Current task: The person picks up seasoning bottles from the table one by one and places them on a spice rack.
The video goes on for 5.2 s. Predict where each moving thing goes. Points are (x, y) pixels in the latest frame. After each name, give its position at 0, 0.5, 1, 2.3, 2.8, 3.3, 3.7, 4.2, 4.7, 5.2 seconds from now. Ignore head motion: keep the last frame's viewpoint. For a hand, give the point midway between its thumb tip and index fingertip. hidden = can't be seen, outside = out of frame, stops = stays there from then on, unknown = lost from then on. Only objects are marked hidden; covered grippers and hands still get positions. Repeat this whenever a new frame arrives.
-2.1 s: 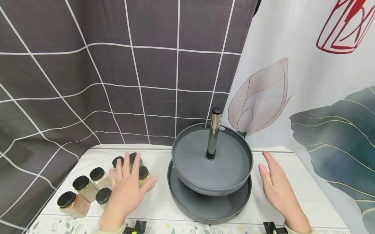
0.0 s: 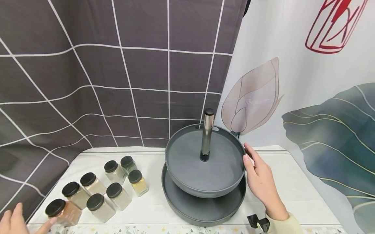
orange spice jar with black lid: (64, 213) (64, 213) (64, 213) hidden (56, 211) (47, 204) (49, 195) (70, 176) (101, 162) (121, 151)

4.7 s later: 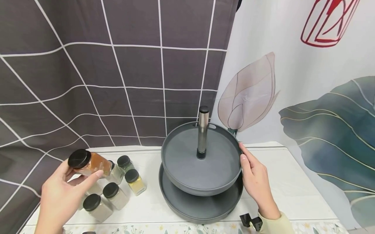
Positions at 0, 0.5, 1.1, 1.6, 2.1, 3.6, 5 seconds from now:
orange spice jar with black lid: (90, 163) (109, 152) (140, 140) (158, 138) (167, 138) (171, 142) (171, 144)
left hand: (95, 166) (114, 154) (146, 141) (162, 139) (172, 140) (173, 142) (133, 149)

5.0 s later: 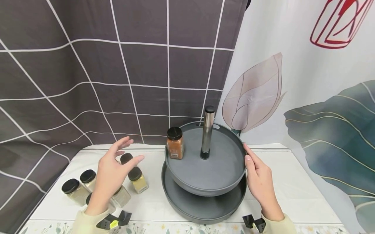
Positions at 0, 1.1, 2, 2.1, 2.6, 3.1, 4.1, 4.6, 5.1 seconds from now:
left hand: (137, 147) (91, 158) (69, 174) (69, 175) (69, 180) (72, 185) (79, 191) (79, 192) (75, 190)

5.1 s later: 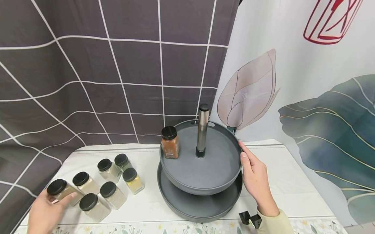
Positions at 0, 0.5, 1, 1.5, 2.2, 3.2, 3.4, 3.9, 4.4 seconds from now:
olive-brown spice jar with black lid: (64, 192) (57, 186) (51, 181) (58, 176) (83, 163) (121, 157) (129, 155) (146, 154) (163, 154)
left hand: (68, 193) (59, 186) (55, 180) (62, 175) (86, 162) (126, 158) (134, 157) (153, 155) (168, 153)

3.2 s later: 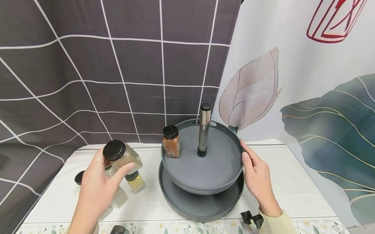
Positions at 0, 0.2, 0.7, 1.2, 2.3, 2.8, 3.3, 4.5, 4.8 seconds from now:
olive-brown spice jar with black lid: (123, 156) (131, 155) (148, 153) (164, 154) (176, 158) stops
left hand: (127, 157) (136, 156) (154, 155) (169, 153) (182, 157) (182, 157) (178, 156) (107, 164) (91, 167)

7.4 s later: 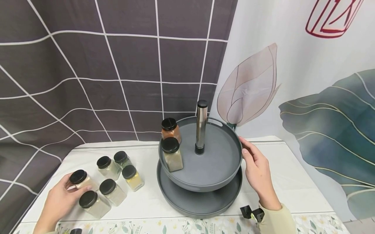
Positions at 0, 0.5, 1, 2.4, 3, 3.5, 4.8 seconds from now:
cream spice jar with black lid: (83, 181) (75, 178) (73, 175) (82, 174) (100, 172) (117, 170) (160, 160)
left hand: (85, 182) (78, 179) (76, 176) (85, 174) (104, 172) (122, 170) (162, 155)

